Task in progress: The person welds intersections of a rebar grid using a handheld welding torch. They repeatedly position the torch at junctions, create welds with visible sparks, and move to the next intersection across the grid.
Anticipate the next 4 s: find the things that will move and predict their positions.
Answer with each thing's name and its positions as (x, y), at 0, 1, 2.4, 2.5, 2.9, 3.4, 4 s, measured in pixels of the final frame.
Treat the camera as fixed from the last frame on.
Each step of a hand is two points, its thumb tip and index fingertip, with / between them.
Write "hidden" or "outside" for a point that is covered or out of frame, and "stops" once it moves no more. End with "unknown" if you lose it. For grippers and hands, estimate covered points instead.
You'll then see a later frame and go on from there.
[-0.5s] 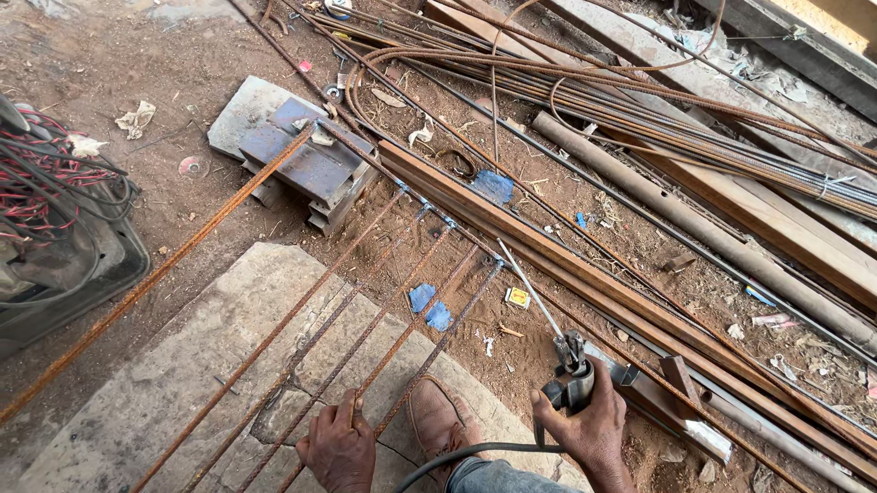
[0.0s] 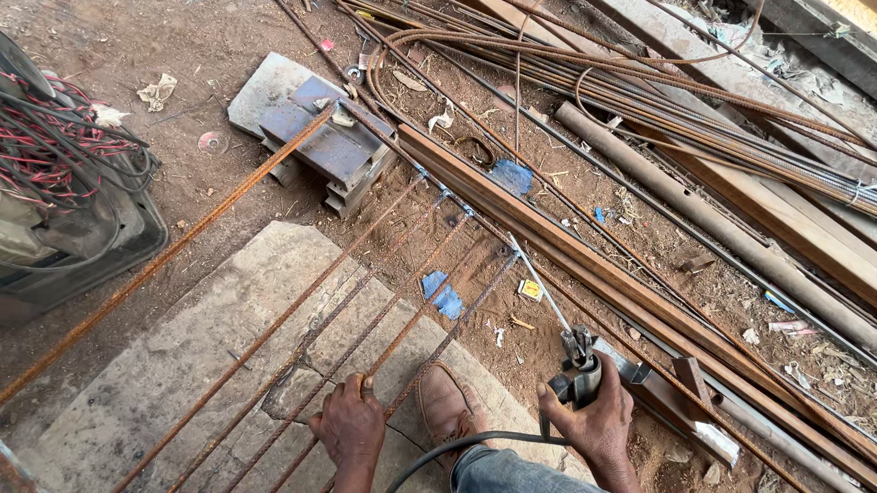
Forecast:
black welding electrode holder: (581, 367) (573, 363) (570, 351) (579, 350) (618, 349) (610, 340) (607, 341)
rusty rebar rod: (371, 373) (373, 375) (373, 381) (378, 376) (371, 340) (333, 268) (335, 260)
left hand: (367, 397)/(358, 382) (368, 388)/(361, 381) (371, 389)/(364, 384) (372, 392)/(366, 378) (365, 348)/(359, 342) (325, 275)/(328, 270) (322, 268)/(326, 262)
right hand: (542, 388)/(580, 356) (535, 384)/(571, 356) (532, 368)/(572, 348) (539, 366)/(580, 349) (594, 341)/(618, 336) (583, 331)/(603, 329) (584, 333)/(603, 327)

